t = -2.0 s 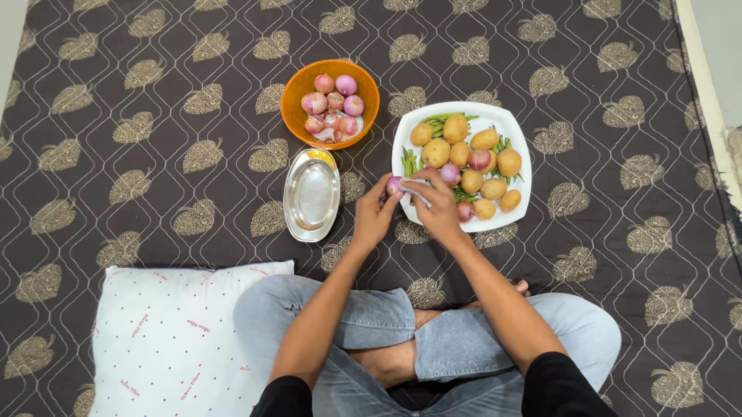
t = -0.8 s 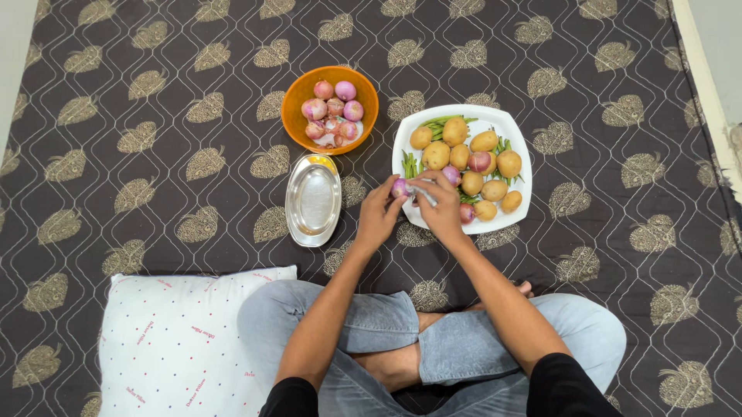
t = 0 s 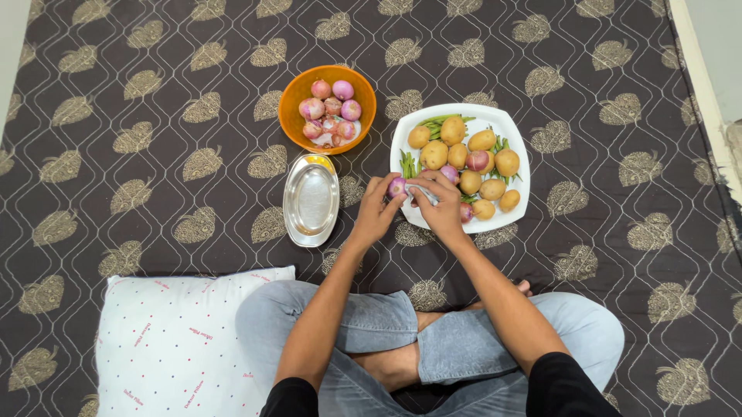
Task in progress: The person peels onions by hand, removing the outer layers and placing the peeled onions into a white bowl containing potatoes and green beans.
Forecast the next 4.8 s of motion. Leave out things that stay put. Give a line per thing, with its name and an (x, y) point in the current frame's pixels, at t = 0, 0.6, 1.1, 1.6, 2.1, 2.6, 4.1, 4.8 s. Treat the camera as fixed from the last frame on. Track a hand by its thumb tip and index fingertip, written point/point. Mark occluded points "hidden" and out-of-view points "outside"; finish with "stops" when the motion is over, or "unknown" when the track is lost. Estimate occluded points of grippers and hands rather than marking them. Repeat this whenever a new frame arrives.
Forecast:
left hand: (403, 196)/(398, 174) (408, 198)/(398, 180) (409, 207)/(398, 185) (411, 208)/(398, 175) (406, 201)/(394, 176) (410, 204)/(404, 176) (391, 185)/(398, 172) (397, 188)/(400, 174)

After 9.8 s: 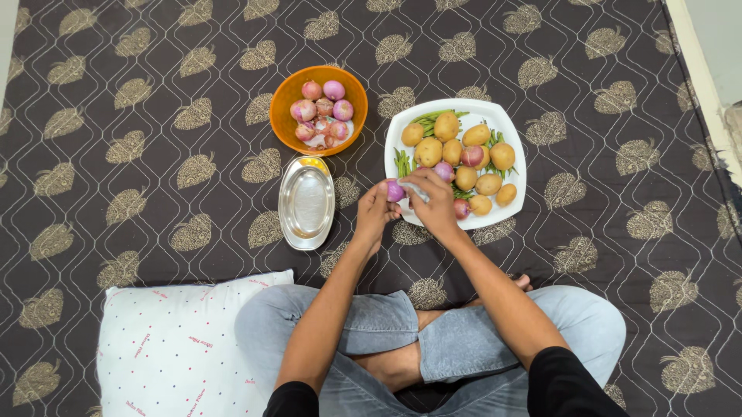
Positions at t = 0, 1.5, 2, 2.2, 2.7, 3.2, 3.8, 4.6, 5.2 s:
purple onion: (394, 190) (391, 188) (390, 188) (382, 187) (387, 188) (384, 188) (390, 180) (404, 165) (404, 165)
bunch of onion peels with grey scrap: (414, 192) (411, 195) (411, 193) (405, 199) (413, 193) (402, 203) (459, 170) (453, 173) (444, 170)
left hand: (382, 184)/(396, 182) (382, 185)/(387, 185) (383, 185)/(397, 184) (369, 182)/(385, 190) (374, 183)/(390, 193) (373, 187)/(389, 189) (395, 184)/(387, 168) (312, 125)/(301, 119) (329, 124)/(316, 106)
right hand: (408, 191)/(399, 181) (404, 195)/(397, 183) (405, 189)/(400, 180) (396, 197)/(390, 188) (406, 192)/(403, 181) (393, 202)/(391, 194) (457, 160)/(462, 150) (465, 155)/(459, 149) (443, 161)/(445, 148)

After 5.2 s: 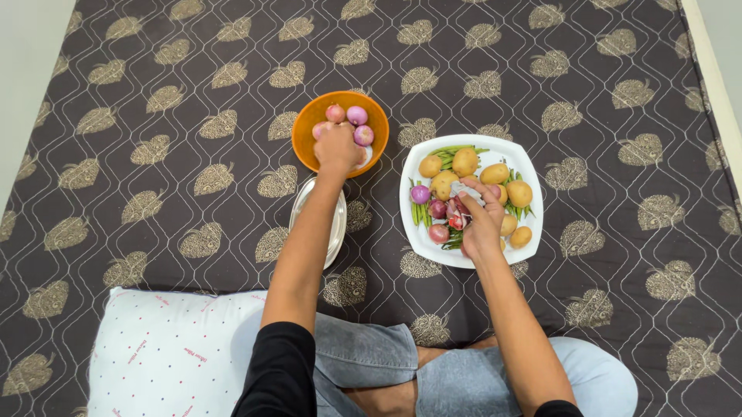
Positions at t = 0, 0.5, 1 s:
bunch of onion peels with grey scrap: (461, 204) (462, 203) (433, 217)
left hand: (351, 145)/(340, 126) (360, 147)/(351, 132) (405, 223)/(394, 201)
right hand: (462, 195)/(465, 182) (464, 194)/(470, 180) (427, 215)/(425, 204)

